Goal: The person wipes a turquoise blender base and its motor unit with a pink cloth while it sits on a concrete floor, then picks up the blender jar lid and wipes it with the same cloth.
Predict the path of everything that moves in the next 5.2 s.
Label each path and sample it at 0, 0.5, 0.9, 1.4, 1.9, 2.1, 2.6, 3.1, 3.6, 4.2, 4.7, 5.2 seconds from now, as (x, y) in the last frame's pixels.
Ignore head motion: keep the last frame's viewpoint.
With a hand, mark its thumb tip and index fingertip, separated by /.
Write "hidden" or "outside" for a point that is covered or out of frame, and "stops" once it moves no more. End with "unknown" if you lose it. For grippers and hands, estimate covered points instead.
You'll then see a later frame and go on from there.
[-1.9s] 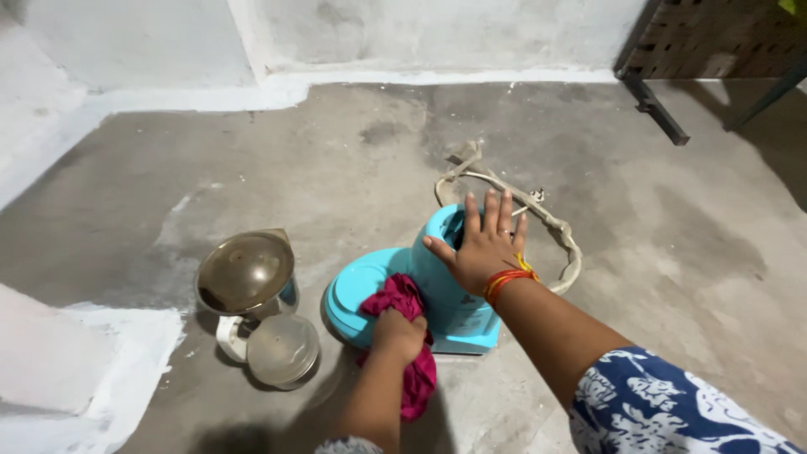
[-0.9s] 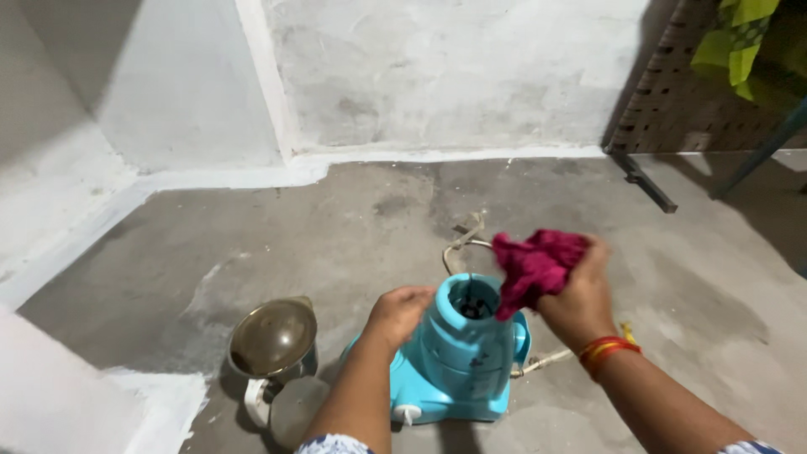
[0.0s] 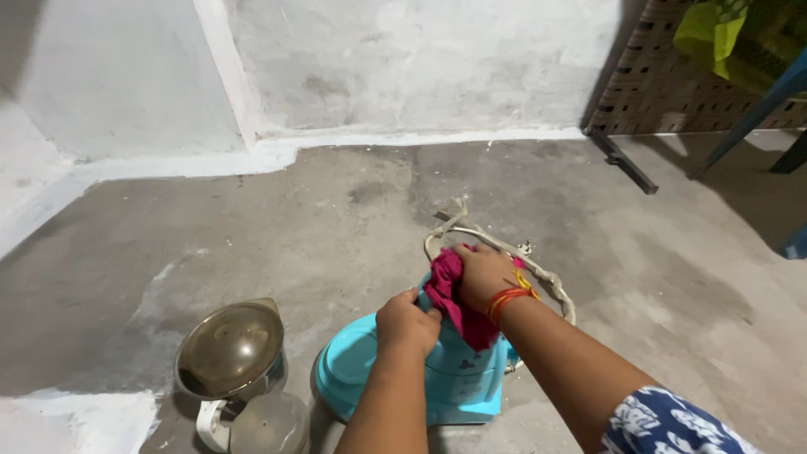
pink cloth: (456, 296) (469, 303) (476, 316) (489, 317) (483, 310) (479, 316) (489, 302) (505, 331) (485, 327) (466, 409) (492, 409) (453, 423)
turquoise blender base: (435, 357) (428, 350) (428, 348) (448, 352) (454, 354) (458, 360) (461, 350) (475, 353) (456, 332) (458, 326) (457, 330) (453, 331)
left hand: (438, 312)/(418, 292) (433, 301)/(415, 282) (446, 291)/(415, 273) (465, 298)/(426, 288) (468, 304)/(412, 300) (446, 301)/(402, 290) (464, 296)/(417, 297) (474, 298)/(412, 317) (453, 268)/(397, 290) (427, 336)/(415, 358) (431, 353)/(414, 372) (424, 342)/(406, 363)
right hand: (464, 286)/(458, 255) (477, 294)/(511, 279) (469, 290)/(451, 307) (496, 295)/(495, 288) (482, 295)/(485, 269) (479, 303)/(524, 292) (496, 285)/(503, 259) (507, 298)/(482, 328) (490, 313)/(486, 302) outside/(436, 416) (492, 434)/(504, 371) (447, 394)/(434, 402)

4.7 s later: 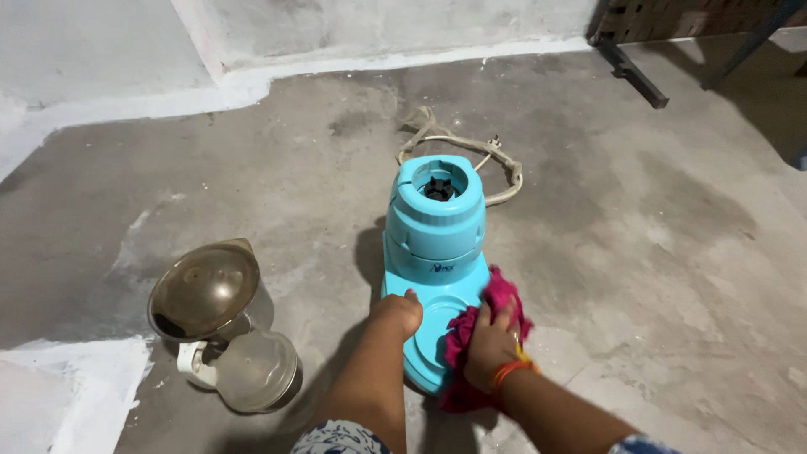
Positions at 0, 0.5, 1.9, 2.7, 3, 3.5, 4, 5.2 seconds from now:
pink cloth: (477, 340) (434, 358) (463, 311) (406, 296) (410, 330) (365, 275) (407, 337) (458, 338)
left hand: (413, 290)/(398, 309) (404, 279)/(388, 301) (428, 305)/(408, 310) (416, 287)/(363, 261) (447, 315)/(399, 286) (382, 288)/(338, 261) (413, 321)/(389, 337) (401, 337)/(391, 294)
right hand: (477, 365)/(489, 303) (427, 330)/(415, 338) (474, 347)/(478, 289) (401, 348)/(401, 297) (439, 312)/(430, 300) (465, 330)/(465, 305) (469, 318)/(473, 302) (453, 382)/(450, 318)

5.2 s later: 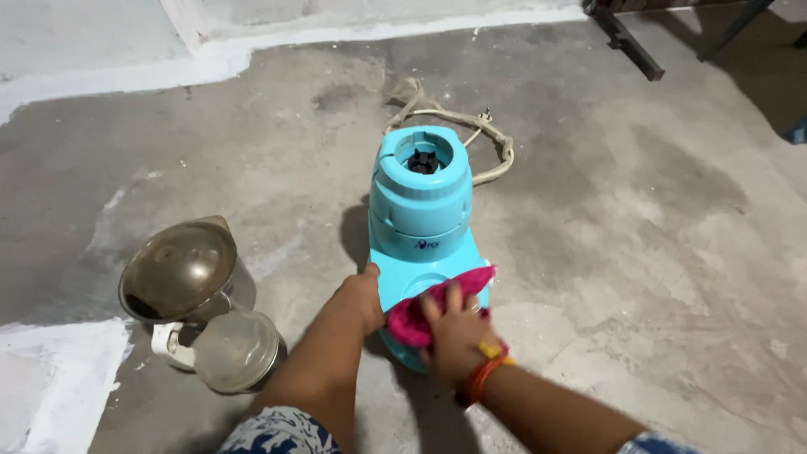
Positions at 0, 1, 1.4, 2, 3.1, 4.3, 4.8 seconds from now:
pink cloth: (435, 315) (479, 278) (463, 342) (408, 284) (441, 275) (480, 288) (380, 303)
left hand: (378, 314)/(369, 271) (372, 295)/(362, 272) (373, 304)/(365, 264) (369, 306)/(366, 266) (378, 264)/(375, 279) (385, 268)/(365, 277) (371, 253)/(388, 298)
right hand: (429, 359)/(428, 295) (441, 297)/(479, 251) (448, 320)/(500, 330) (406, 324)/(410, 273) (450, 297)/(453, 263) (472, 292)/(493, 276) (357, 320)/(367, 270)

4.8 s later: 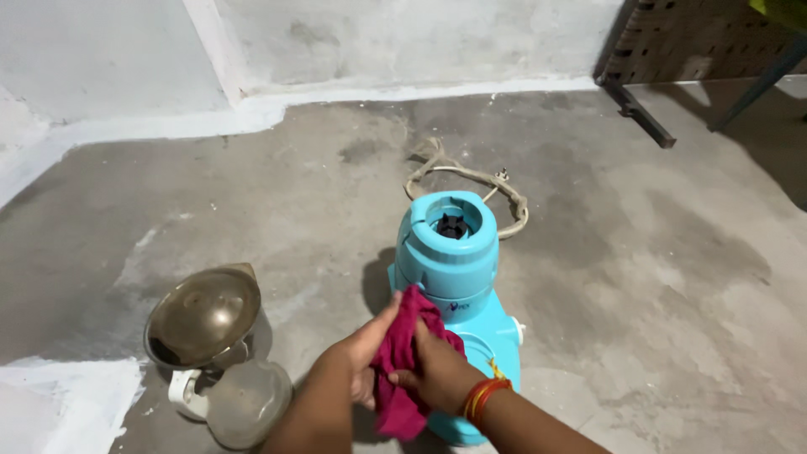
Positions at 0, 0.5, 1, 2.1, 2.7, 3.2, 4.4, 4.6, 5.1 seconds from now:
pink cloth: (409, 359) (364, 297) (388, 282) (393, 295) (411, 345) (392, 280) (396, 322) (396, 334) (381, 339)
turquoise blender base: (451, 305) (452, 302) (451, 291) (456, 292) (461, 292) (458, 288) (460, 290) (462, 291) (462, 298)
left hand: (401, 306)/(415, 353) (372, 285)/(332, 259) (387, 280)/(370, 271) (392, 268)/(386, 248) (425, 323)/(393, 315) (396, 245)/(388, 240) (395, 274)/(388, 280) (400, 290)/(379, 299) (402, 310)/(383, 313)
right hand: (387, 377)/(398, 324) (414, 221)/(424, 191) (416, 221)/(422, 185) (421, 220)/(430, 185) (424, 219)/(433, 183) (423, 217)/(434, 183) (419, 231)/(431, 181) (418, 232)/(431, 181) (422, 253)/(433, 188)

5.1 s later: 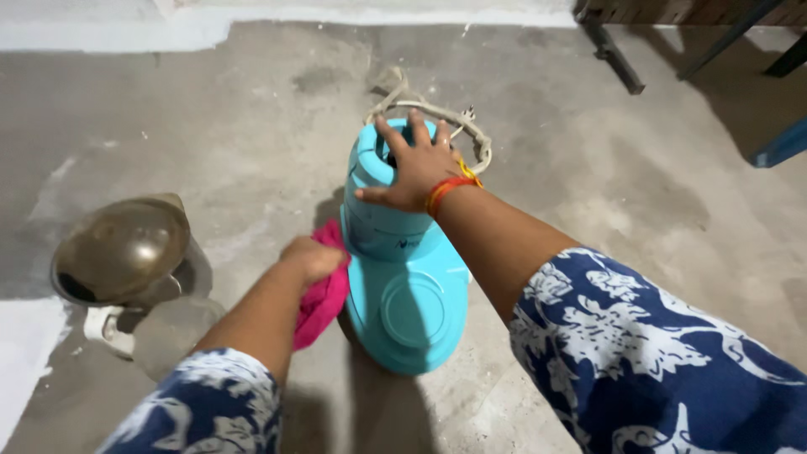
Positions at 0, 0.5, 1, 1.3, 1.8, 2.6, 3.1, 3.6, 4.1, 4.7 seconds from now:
pink cloth: (323, 288) (352, 167) (448, 156) (398, 153) (395, 163) (448, 271) (471, 257) (419, 285) (299, 204) (331, 271)
turquoise blender base: (401, 246) (390, 277) (392, 255) (382, 245) (383, 253) (392, 240) (406, 241) (416, 245) (416, 245) (404, 246)
left hand: (346, 258)/(327, 261) (334, 90)/(363, 99) (358, 198)/(343, 154) (362, 214)/(360, 153) (352, 224)/(325, 146) (387, 301)/(321, 262) (424, 302)/(356, 291) (369, 271)/(389, 306) (323, 209)/(292, 205) (349, 249)/(360, 250)
right hand: (362, 196)/(379, 123) (364, 112)/(359, 130) (430, 189)/(461, 133) (391, 211)/(383, 152) (376, 193)/(394, 161) (421, 295)/(472, 250) (463, 287)/(489, 248) (363, 263)/(417, 283) (344, 220)/(346, 193) (374, 230)/(390, 156)

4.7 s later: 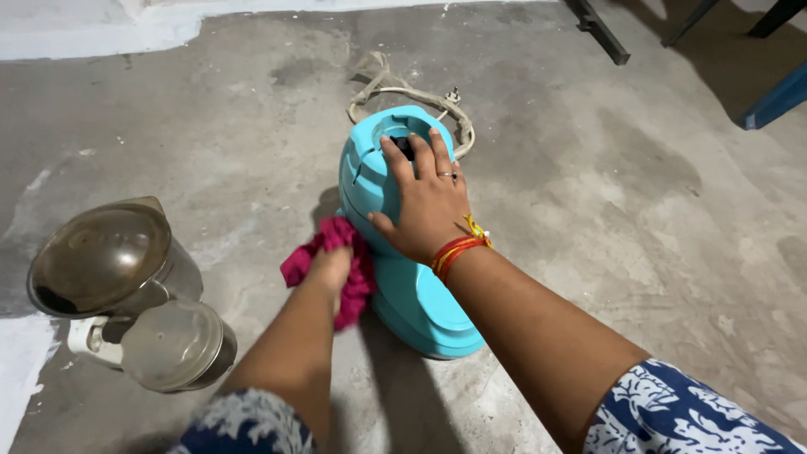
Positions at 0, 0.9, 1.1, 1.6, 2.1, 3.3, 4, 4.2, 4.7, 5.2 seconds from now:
pink cloth: (333, 265) (334, 197) (337, 167) (358, 272) (332, 248) (342, 278) (348, 239) (332, 215) stops
turquoise blender base: (407, 233) (408, 230) (408, 233) (401, 234) (400, 241) (398, 255) (415, 250) (399, 254) (386, 251) (383, 251)
left hand: (349, 241)/(361, 241) (326, 165)/(325, 177) (327, 128)/(332, 144) (365, 254)/(345, 226) (315, 224)/(297, 215) (324, 248)/(314, 258) (340, 188)/(326, 211) (323, 169)/(303, 189) (324, 178)/(309, 178) (322, 162)/(310, 161)
right hand: (374, 219)/(385, 140) (376, 223)/(386, 134) (378, 225)/(389, 137) (374, 218)/(386, 141) (385, 207)/(388, 161) (366, 229)/(378, 158) (437, 323)/(487, 235) (387, 329)/(473, 257) (415, 265)/(452, 263) (396, 161)/(429, 149)

